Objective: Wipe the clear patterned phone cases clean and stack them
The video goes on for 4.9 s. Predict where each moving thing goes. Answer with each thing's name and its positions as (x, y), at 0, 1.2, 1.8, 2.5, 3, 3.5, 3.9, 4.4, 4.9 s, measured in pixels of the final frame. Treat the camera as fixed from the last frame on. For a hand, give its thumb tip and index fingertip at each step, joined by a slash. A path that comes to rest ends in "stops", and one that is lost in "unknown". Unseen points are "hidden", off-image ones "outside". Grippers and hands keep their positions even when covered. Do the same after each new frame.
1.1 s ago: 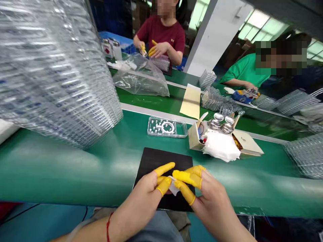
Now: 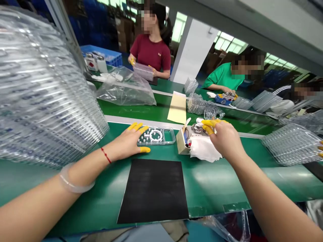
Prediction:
small folded white wipe: (200, 122) (172, 171) (161, 184) (149, 189) (156, 201) (154, 193) (155, 200) (155, 198) (152, 190)
clear flower-patterned phone case: (155, 136) (160, 192) (154, 186) (155, 184) stops
left hand: (150, 150)/(148, 128) (147, 225)/(145, 171) (147, 216)/(145, 169) (149, 213)/(149, 172) (148, 210)/(148, 173) stops
right hand: (206, 127)/(205, 127) (182, 172)/(178, 168) (166, 188)/(154, 190) (164, 197)/(153, 197) (164, 203)/(155, 203) (165, 202)/(156, 200) (164, 201)/(158, 208) (165, 200)/(156, 203) (166, 199)/(157, 199)

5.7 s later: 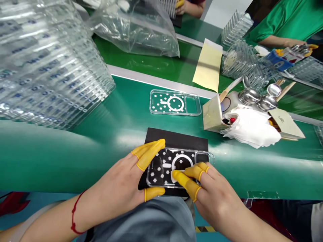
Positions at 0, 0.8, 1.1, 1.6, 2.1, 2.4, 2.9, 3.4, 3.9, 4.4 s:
small folded white wipe: (173, 176) (192, 178) (199, 178) (192, 159) (195, 153) (233, 168) (157, 181) (150, 168) (178, 148) (184, 177)
left hand: (163, 184)/(164, 147) (164, 186)/(162, 139) (163, 186)/(163, 146) (162, 183)/(161, 144) (161, 182)/(162, 144) (162, 172)/(165, 141) (159, 183)/(164, 142) (158, 183)/(156, 137) (158, 184)/(160, 141) (159, 179)/(159, 140)
right hand: (183, 178)/(170, 172) (157, 170)/(153, 171) (209, 190)/(189, 184) (207, 162)/(195, 165) (212, 156)/(200, 160) (245, 175)/(240, 170) (181, 174)/(164, 167) (167, 168)/(151, 162) (189, 165)/(172, 162) (201, 176)/(184, 170)

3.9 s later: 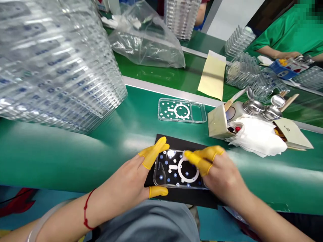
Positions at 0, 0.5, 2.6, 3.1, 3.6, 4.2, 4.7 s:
small folded white wipe: (186, 155) (191, 184) hidden hidden (280, 100) (249, 121) (180, 161)
clear flower-patterned phone case: (182, 111) (182, 111) (182, 111) (182, 111) (182, 111) (191, 167) (184, 175)
right hand: (197, 173)/(180, 168) (208, 184)/(191, 177) unknown

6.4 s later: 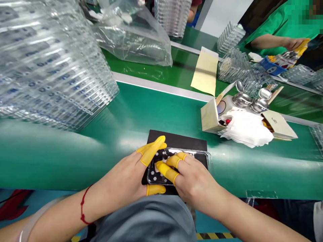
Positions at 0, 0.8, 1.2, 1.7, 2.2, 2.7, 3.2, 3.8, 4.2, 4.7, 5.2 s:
small folded white wipe: (157, 167) (172, 170) (189, 160) (189, 178) (192, 176) (199, 176) (188, 156) (207, 162) (199, 183) (196, 147) (162, 172)
clear flower-patterned phone case: (179, 167) (180, 168) (179, 168) (179, 167) (179, 167) (180, 167) (178, 167) (181, 167) (180, 167) (179, 158) (179, 165)
right hand: (177, 175)/(166, 174) (180, 173)/(168, 171) (199, 163)/(184, 160) (202, 180)/(186, 179) (206, 174)/(192, 173) (202, 185)/(191, 184) (202, 158)/(194, 163) (220, 166)/(212, 163) (209, 181)/(201, 188) (206, 151)/(198, 146) (182, 169)/(167, 162)

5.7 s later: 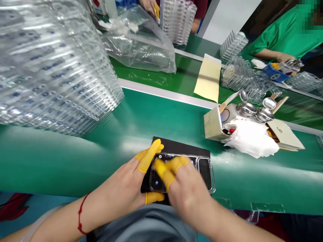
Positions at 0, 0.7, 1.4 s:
small folded white wipe: (154, 165) (170, 192) (185, 160)
left hand: (161, 189)/(162, 146) (164, 191)/(167, 151) (161, 187)/(163, 149)
right hand: (167, 177)/(157, 169) (190, 184)/(175, 178) (199, 163)/(186, 160)

